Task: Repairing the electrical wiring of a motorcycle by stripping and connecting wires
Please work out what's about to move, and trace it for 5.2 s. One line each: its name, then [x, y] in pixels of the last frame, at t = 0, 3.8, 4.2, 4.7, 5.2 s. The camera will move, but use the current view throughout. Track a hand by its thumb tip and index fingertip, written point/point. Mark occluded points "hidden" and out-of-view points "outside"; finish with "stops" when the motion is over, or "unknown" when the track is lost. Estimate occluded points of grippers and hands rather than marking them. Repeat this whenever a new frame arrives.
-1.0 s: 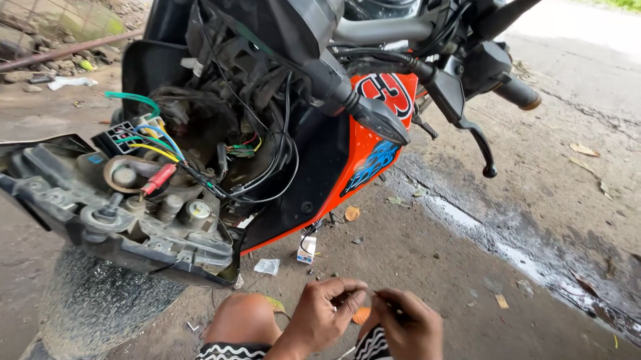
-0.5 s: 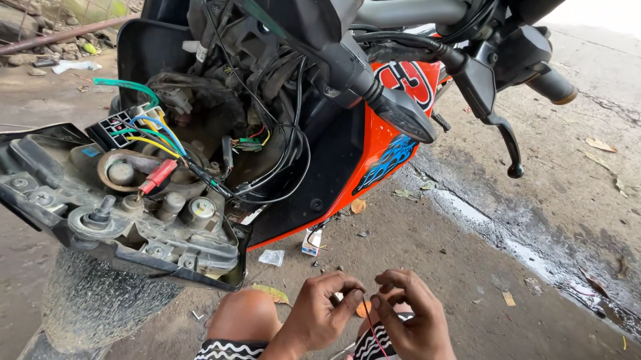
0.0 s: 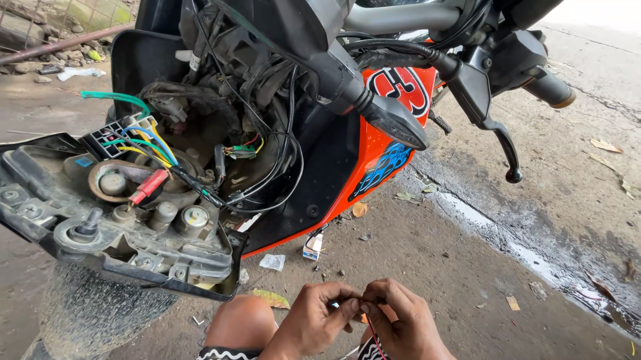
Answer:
thin red wire: [375, 335] [316, 288] [301, 278] [317, 304] [297, 267]
thin black wire: [307, 243] [307, 243] [307, 243] [307, 243] [317, 255]
left hand: [362, 303]/[368, 303] [316, 295]/[325, 289] [315, 284]/[318, 286] [318, 266]/[322, 265] [309, 258]/[315, 255]
right hand: [366, 302]/[367, 299] [320, 292]/[330, 301] [341, 288]/[340, 287] [355, 253]/[339, 262] [333, 248]/[334, 240]

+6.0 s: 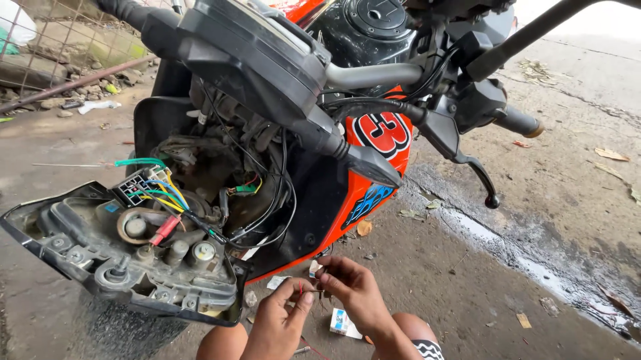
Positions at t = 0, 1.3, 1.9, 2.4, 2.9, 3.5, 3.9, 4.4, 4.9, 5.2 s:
thin red wire: [306, 343] [324, 270] [329, 328] [351, 339] [345, 335] [346, 352] [347, 354] [351, 351] [331, 331] [339, 340]
thin black wire: [319, 290] [343, 250] [342, 246] [347, 246] [342, 250] [339, 258] [341, 256] [339, 254] [342, 256] [343, 258]
cutting pliers with red and black handles: hidden hidden [580, 204] [421, 338] [377, 304] [379, 288] [375, 287] [373, 277] [349, 310] [368, 300]
left hand: [311, 293]/[317, 291] [333, 272]/[334, 271] [336, 272]/[343, 267] [348, 273]/[351, 267] [351, 275]/[349, 274] [346, 288]/[345, 283] [341, 284]/[344, 284] [343, 287]/[344, 290] [330, 284]/[322, 288] [334, 293]/[334, 292]

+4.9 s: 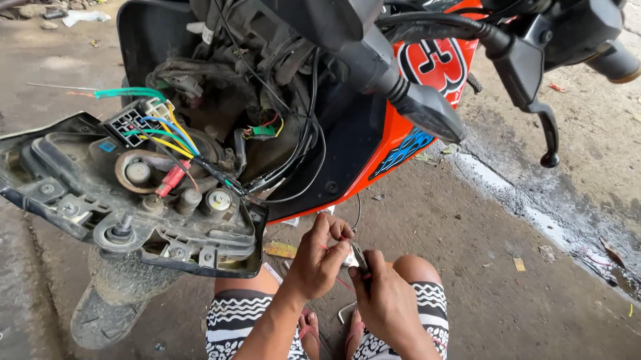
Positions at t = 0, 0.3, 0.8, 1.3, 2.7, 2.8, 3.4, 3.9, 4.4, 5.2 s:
thin red wire: [344, 283] [350, 290] [351, 291] [354, 288] [351, 297] [352, 298] [347, 295] [350, 306] [342, 301] [342, 302]
cutting pliers with red and black handles: [362, 263] [383, 257] [372, 246] [365, 247] [386, 249] [385, 244] [378, 247] [371, 248] [377, 257] [380, 252]
left hand: [344, 237]/[336, 241] [348, 245]/[348, 244] [348, 236]/[352, 238] [349, 238]/[356, 241] [342, 253]/[337, 254] [342, 255]/[339, 257] [323, 240]/[334, 237] [344, 248]/[344, 251] [341, 244]/[340, 250] [320, 243]/[326, 245]
right hand: [354, 269]/[366, 265] [359, 262]/[361, 255] [362, 250]/[371, 244] [362, 255]/[370, 251] [361, 250]/[362, 250] [360, 242]/[360, 239] [363, 239]/[362, 240] [352, 249]/[351, 241] [351, 255]/[351, 250] [361, 246]/[359, 246]

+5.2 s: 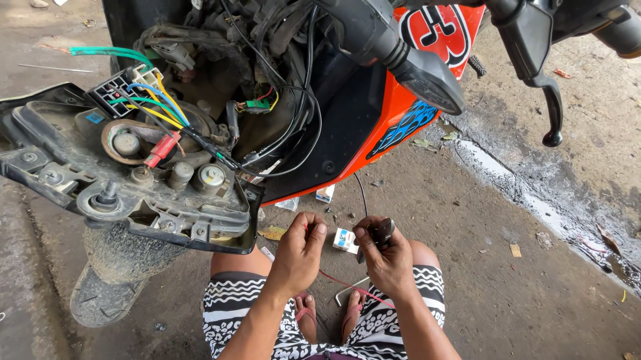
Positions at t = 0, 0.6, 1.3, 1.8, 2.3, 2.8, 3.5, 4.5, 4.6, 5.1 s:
cutting pliers with red and black handles: [380, 233] [376, 232] [369, 229] [366, 236] [368, 238] [367, 238] [376, 237] [367, 237] [364, 239] [366, 230]
left hand: [320, 223]/[325, 226] [327, 223]/[330, 220] [338, 228]/[341, 228] [338, 228]/[339, 235] [339, 238]/[337, 231] [341, 235]/[341, 227] [338, 229]/[336, 224] [339, 235]/[341, 227] [338, 235]/[341, 226] [338, 242]/[341, 232]
right hand: [361, 227]/[359, 227] [354, 230]/[354, 231] [346, 228]/[348, 223] [347, 235]/[345, 236] [351, 234]/[352, 236] [351, 234]/[351, 235] [352, 233]/[353, 232] [349, 231]/[349, 234] [347, 232]/[348, 233] [346, 234]/[348, 239]

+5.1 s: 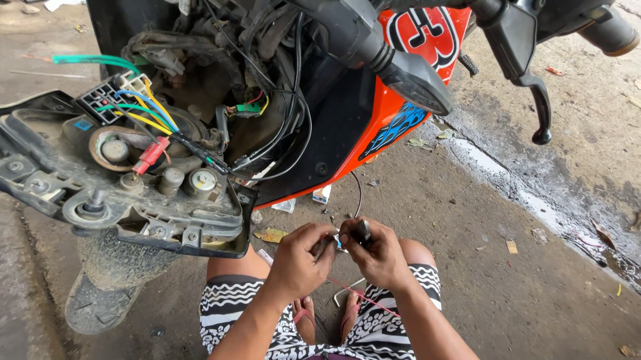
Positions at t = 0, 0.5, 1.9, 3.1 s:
thin red wire: [346, 286] [344, 287] [347, 287] [342, 300]
left hand: [334, 244]/[337, 234] [329, 243]/[334, 234] [335, 244]/[335, 238] [345, 247]/[340, 251]

